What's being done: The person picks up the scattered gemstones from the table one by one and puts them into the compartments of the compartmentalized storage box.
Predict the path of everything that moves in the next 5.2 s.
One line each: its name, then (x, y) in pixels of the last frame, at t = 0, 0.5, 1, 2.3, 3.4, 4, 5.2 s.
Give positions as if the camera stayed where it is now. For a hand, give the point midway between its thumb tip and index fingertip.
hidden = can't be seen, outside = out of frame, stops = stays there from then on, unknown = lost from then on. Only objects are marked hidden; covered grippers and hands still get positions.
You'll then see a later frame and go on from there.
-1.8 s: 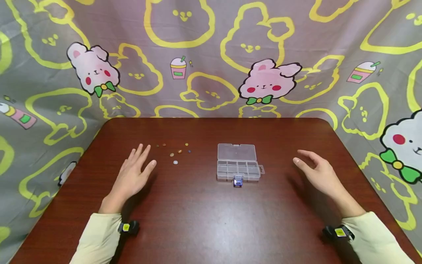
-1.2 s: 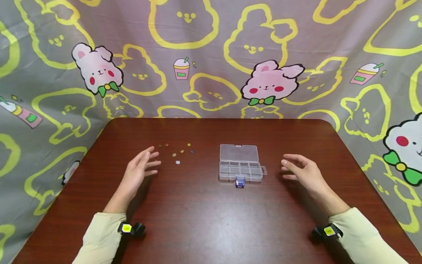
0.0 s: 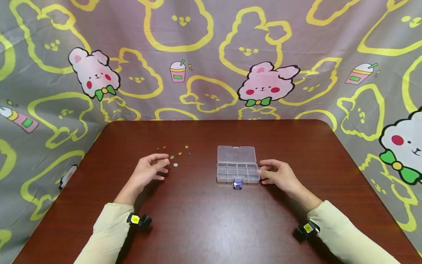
pale blue-white gemstone: (175, 164) (175, 164) (175, 164) (176, 164) (188, 164) (210, 164) (224, 164)
left hand: (167, 159) (168, 160) (170, 162) (176, 163) (188, 164) (210, 165) (224, 165)

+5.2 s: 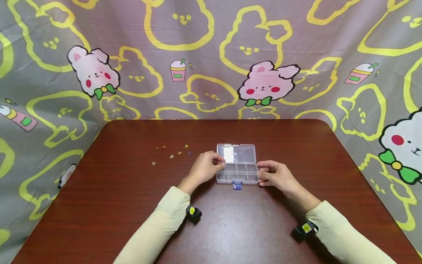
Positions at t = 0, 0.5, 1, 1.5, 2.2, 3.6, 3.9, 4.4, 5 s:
left hand: (224, 165) (225, 166) (225, 166) (225, 165) (224, 166) (171, 157) stops

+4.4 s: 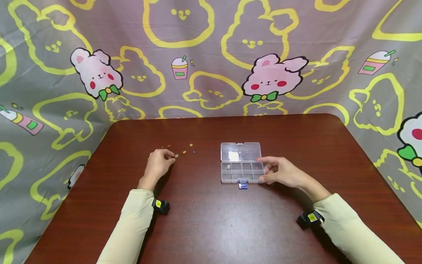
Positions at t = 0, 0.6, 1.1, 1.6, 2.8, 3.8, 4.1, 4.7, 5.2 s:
yellow-green gemstone: (177, 155) (177, 155) (177, 156) (180, 157) (228, 158) (240, 164) (237, 165) (233, 168) (233, 168)
left hand: (174, 158) (176, 157) (176, 156) (180, 158) (228, 159) (240, 166) (239, 164) (211, 154) (183, 150)

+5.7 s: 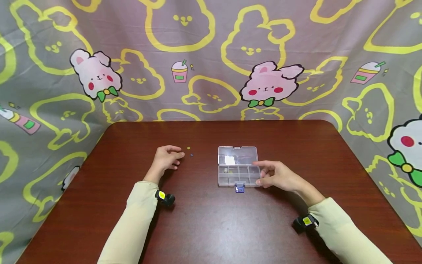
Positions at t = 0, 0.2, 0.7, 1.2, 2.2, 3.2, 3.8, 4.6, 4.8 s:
amber oval gemstone: hidden hidden (184, 154) (183, 154) (184, 154) (196, 154) (216, 155) (234, 156) (240, 158)
left hand: (182, 152) (182, 153) (183, 154) (183, 154) (182, 155) (196, 155) (216, 157) (235, 159) (240, 160)

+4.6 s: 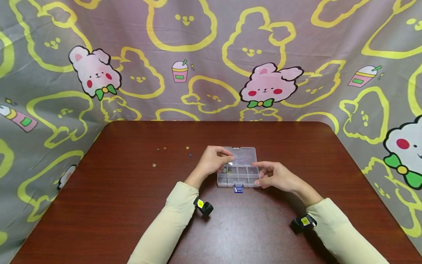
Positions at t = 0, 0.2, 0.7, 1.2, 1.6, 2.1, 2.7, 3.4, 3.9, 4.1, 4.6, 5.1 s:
amber oval gemstone: (233, 156) (239, 158) (247, 163) (248, 164) (248, 165) (246, 168) (244, 173) stops
left hand: (234, 159) (239, 160) (248, 164) (249, 166) (249, 165) (245, 164) (208, 161) (168, 162) (155, 165) stops

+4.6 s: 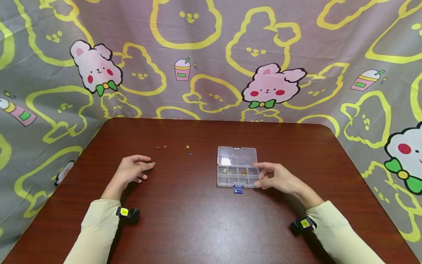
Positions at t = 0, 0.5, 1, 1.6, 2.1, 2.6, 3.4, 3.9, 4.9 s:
round grey-beige gemstone: (154, 163) (155, 162) (155, 163) (156, 162) (155, 163) (156, 162) (187, 160) (220, 161) (256, 166)
left hand: (151, 162) (154, 164) (154, 163) (154, 164) (154, 165) (155, 164) (186, 162) (220, 163) (256, 168)

